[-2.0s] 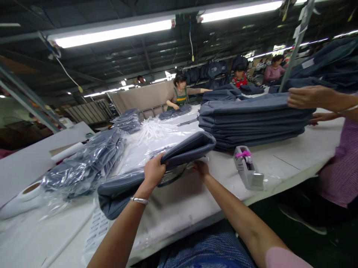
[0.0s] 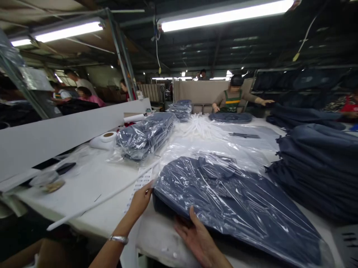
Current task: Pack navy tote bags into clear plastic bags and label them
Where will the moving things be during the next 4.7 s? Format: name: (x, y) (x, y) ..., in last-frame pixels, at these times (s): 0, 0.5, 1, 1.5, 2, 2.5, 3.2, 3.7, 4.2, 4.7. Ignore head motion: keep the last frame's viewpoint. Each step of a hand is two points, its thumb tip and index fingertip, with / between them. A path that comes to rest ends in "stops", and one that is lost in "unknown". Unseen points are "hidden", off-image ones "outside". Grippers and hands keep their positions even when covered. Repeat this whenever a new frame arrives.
navy tote bag: (229, 203) (222, 188) (217, 184) (220, 190) (221, 192) (223, 188) (227, 192) stops
clear plastic bag: (229, 204) (223, 195) (215, 195) (212, 197) (212, 198) (218, 201) (224, 204) (225, 208) (227, 205) (224, 199)
long white foam strip: (106, 199) (106, 199) (106, 199) (106, 199) (106, 199) (106, 199) (106, 199) (106, 199) (114, 193) (167, 136)
left hand: (151, 187)/(155, 180) (133, 203)/(136, 198) (128, 220)/(130, 206) (211, 211)/(228, 198) (211, 218)/(226, 200) (205, 201)/(215, 192) (164, 187)/(176, 176) (154, 220)/(167, 211) (120, 190)/(122, 184) (113, 209)/(119, 193)
right hand: (193, 208)/(186, 207) (196, 203)/(196, 191) (219, 212)/(213, 209) (232, 236)/(225, 225) (247, 235)/(240, 226) outside (284, 257)/(258, 233) (279, 258)/(261, 242) (243, 226)/(236, 207) (241, 203)/(237, 197)

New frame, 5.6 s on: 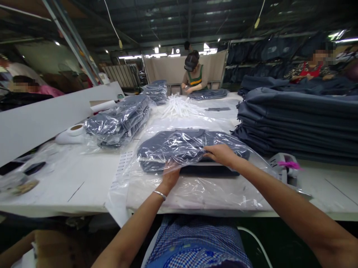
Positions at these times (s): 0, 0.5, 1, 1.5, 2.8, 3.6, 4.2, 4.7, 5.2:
clear plastic bag: (197, 158) (193, 164) (195, 163) (189, 162) (190, 163) (190, 163) (190, 164) (191, 164) (196, 166)
left hand: (177, 168)/(181, 165) (177, 176)/(180, 173) unknown
right hand: (205, 155)/(204, 151) (201, 180)/(198, 168) (190, 165)/(188, 155) (197, 164)/(195, 153) (208, 209)/(204, 193) (203, 214)/(196, 204) (201, 208)/(198, 195) (203, 196)/(201, 196) (195, 209)/(189, 200)

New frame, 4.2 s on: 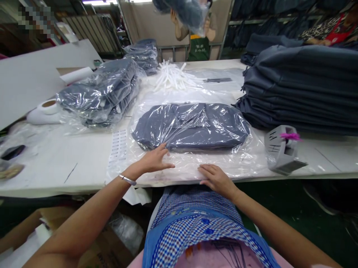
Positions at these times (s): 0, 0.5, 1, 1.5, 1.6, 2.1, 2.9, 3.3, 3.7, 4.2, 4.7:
clear plastic bag: (190, 140) (190, 140) (196, 142) (202, 142) (203, 142) (202, 144) (202, 143) (196, 142) (183, 143) (178, 143) (180, 144)
left hand: (173, 165)/(169, 156) (166, 155)/(165, 158) (164, 164)/(166, 164) (129, 160)/(131, 147) (119, 159)/(118, 145) (126, 154)/(122, 152) (103, 171)/(104, 168) (162, 179)/(164, 166) (161, 176)/(166, 165) unknown
right hand: (201, 180)/(198, 169) (203, 169)/(200, 169) (196, 181)/(191, 174) (192, 173)/(190, 161) (193, 173)/(190, 162) (193, 172)/(190, 162) (192, 173)/(190, 162) (193, 171)/(189, 161) (230, 180)/(227, 167) (272, 165)/(273, 158) (289, 186)/(298, 176)

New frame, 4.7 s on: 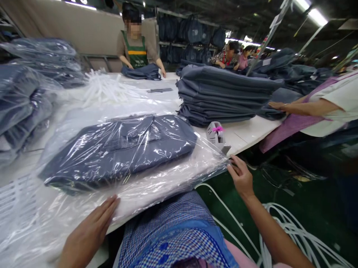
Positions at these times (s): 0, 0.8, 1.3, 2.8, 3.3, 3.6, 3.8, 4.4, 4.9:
clear plastic bag: (131, 166) (147, 159) (147, 163) (141, 146) (142, 145) (147, 148) (149, 146) (134, 150) (135, 157)
right hand: (227, 168)/(229, 158) (211, 167)/(203, 166) (213, 167)/(204, 167) (195, 144)/(196, 150) (186, 141)/(194, 149) (187, 142)/(195, 149) (188, 142)/(195, 149) (197, 137)/(198, 142) (199, 135)/(197, 138)

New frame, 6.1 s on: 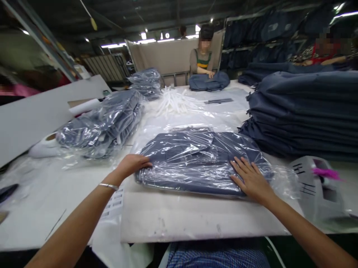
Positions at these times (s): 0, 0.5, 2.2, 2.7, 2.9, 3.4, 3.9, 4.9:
clear plastic bag: (205, 165) (210, 167) (185, 163) (184, 164) (184, 164) (183, 164) (186, 163) (191, 164)
left hand: (153, 165)/(145, 167) (144, 161)/(141, 164) (192, 181)/(191, 167) unknown
right hand: (232, 176)/(230, 162) (234, 179)/(232, 162) (342, 200)/(332, 201) outside/(353, 201) outside outside (255, 171)/(256, 171) (236, 138)/(237, 138)

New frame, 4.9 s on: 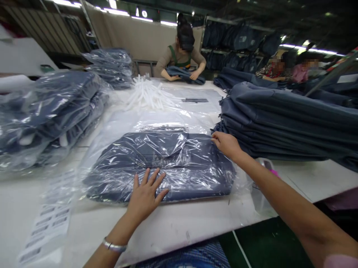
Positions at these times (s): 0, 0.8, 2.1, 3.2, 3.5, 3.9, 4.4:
clear plastic bag: (164, 168) (185, 168) (185, 169) (179, 166) (172, 164) (158, 166) hidden
left hand: (166, 189)/(165, 173) (120, 180)/(120, 174) (128, 173)/(122, 176) (128, 165)/(122, 168) (127, 165)/(121, 168) (125, 165)/(118, 169) unknown

